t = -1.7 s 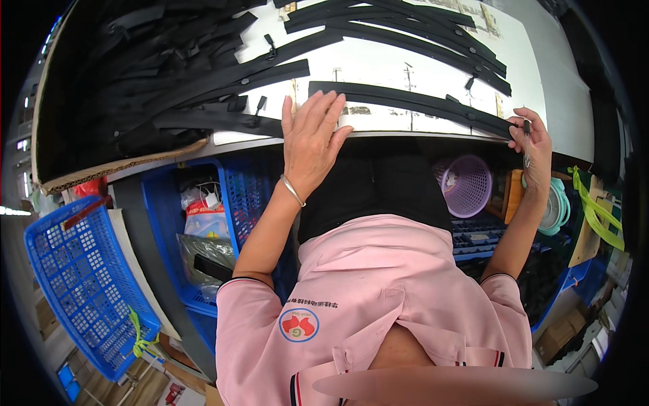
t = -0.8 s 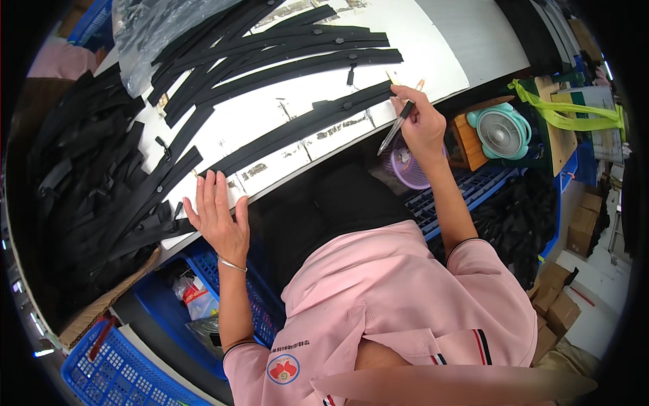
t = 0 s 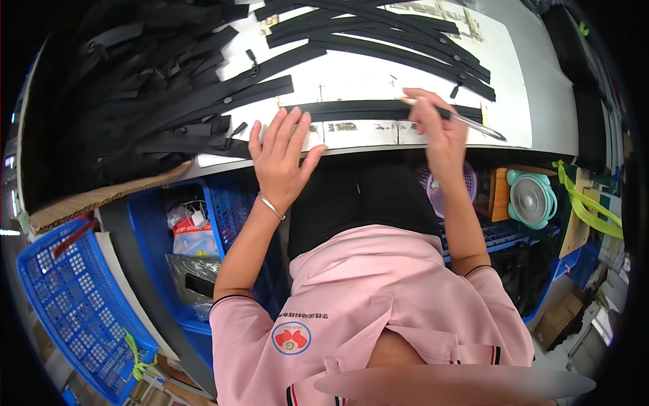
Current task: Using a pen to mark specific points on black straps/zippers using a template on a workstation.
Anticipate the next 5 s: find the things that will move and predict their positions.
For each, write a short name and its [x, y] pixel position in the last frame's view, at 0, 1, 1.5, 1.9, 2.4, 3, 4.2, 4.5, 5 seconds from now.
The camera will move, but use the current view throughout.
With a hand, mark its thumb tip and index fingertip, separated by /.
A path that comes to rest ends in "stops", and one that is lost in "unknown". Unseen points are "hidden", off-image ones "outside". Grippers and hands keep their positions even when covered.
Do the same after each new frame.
ballpoint pen with black grip: [456, 118] [373, 98] [365, 98] [439, 97] [437, 97] [427, 97] [479, 104] [480, 107] [489, 109]
left hand: [318, 145]/[304, 117] [326, 146]/[312, 115] [323, 145]/[309, 116] [321, 146]/[308, 116] [380, 138]/[385, 109] [378, 136]/[382, 109] [440, 116]/[442, 109] [439, 115]/[441, 110] [445, 119]/[448, 105]
right hand: [418, 105]/[404, 99] [334, 103]/[336, 106] [334, 112]/[337, 117] [408, 92]/[405, 99] [406, 93]/[404, 102] [399, 102]/[397, 107] [458, 96]/[453, 103] [457, 98]/[454, 103] [465, 107]/[459, 112]

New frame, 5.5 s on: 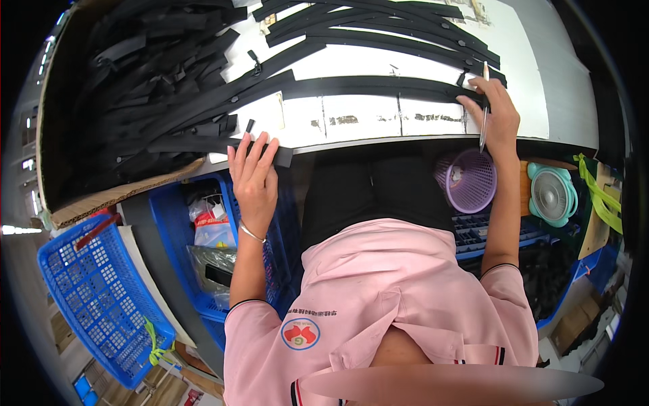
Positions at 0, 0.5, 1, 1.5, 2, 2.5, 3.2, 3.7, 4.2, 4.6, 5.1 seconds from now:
ballpoint pen with black grip: [485, 107] [476, 71] [466, 146] [489, 149] [460, 108] [370, 85] [367, 89] [448, 82] [439, 83] [433, 85] [500, 96]
black zipper: [390, 86] [394, 24] [396, 41] stops
black zipper: [203, 146] [269, 131] [378, 96] [391, 96] [382, 98] [377, 99] [384, 100] [385, 99] [390, 100] [393, 100] [396, 99]
left hand: [264, 164]/[276, 142] [338, 112]/[343, 80] [396, 109]/[406, 80] [344, 138]/[324, 104] [345, 141]/[320, 106] [349, 139]/[321, 106] [349, 140]/[322, 106] [345, 141]/[317, 107] [404, 140]/[388, 103] [398, 139]/[387, 106] [392, 138]/[383, 108]
right hand: [462, 99]/[472, 82] [462, 52]/[472, 39] [453, 121]/[462, 106] [481, 121]/[486, 113] [421, 99]/[414, 87] [333, 93]/[339, 96] [337, 105]/[340, 104] [412, 78]/[410, 80] [405, 82]/[403, 87] [403, 94]/[403, 98] [470, 91]/[459, 94]

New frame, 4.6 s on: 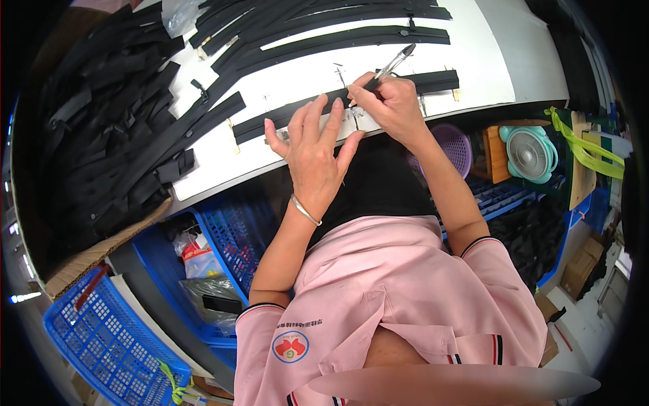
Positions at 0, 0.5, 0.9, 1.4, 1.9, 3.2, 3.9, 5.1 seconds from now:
ballpoint pen with black grip: [383, 74] [456, 70] [450, 64] [438, 65] [440, 67] [416, 46] [409, 48] [444, 130]
black zipper: [344, 98] [347, 97] [353, 95] [349, 99] [347, 97] [336, 34] [331, 29] [328, 54]
black zipper: [191, 117] [191, 117] [191, 117] [191, 117] [191, 117] [195, 104] [203, 96] [339, 100]
left hand: [358, 136]/[339, 106] [352, 136]/[336, 108] [382, 115]/[374, 95] [403, 93]/[401, 85] [403, 92]/[402, 85] [198, 106]/[196, 98] [209, 98]/[203, 88] [331, 134]/[328, 103]
right hand: [353, 90]/[355, 94] [423, 72]/[412, 77] [422, 65]/[415, 69] [413, 67]/[412, 72] [415, 76]/[415, 81] [384, 42]/[400, 23] [382, 38]/[397, 21] [430, 105]/[437, 92]

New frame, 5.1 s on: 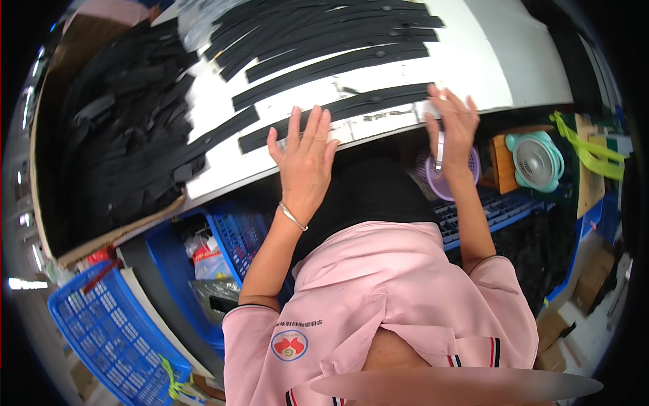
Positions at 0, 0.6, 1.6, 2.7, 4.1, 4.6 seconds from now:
ballpoint pen with black grip: [441, 137] [453, 128] [322, 103] [385, 86] [423, 92] [449, 81]
left hand: [331, 142]/[327, 113] [309, 157]/[273, 130] [316, 154]/[278, 128] [312, 157]/[274, 130] [336, 118]/[334, 113] [371, 107]/[370, 99]
right hand: [427, 113]/[432, 100] [440, 107]/[441, 95] [289, 117]/[292, 114] [353, 87]/[357, 95] [386, 88]/[380, 93] [413, 77]/[414, 80]

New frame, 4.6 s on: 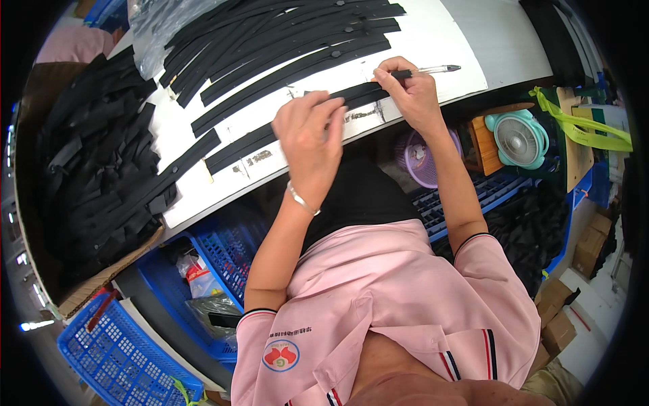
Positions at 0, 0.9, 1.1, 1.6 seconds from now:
ballpoint pen with black grip: [416, 72] [409, 74] [406, 74] [412, 95]
left hand: [333, 112]/[331, 104] [359, 101]/[357, 95] [359, 99]/[357, 93] [196, 166]/[194, 143]
right hand: [376, 73]/[377, 75] [375, 82]/[378, 91] [373, 84]/[377, 89] [367, 88]/[373, 76]

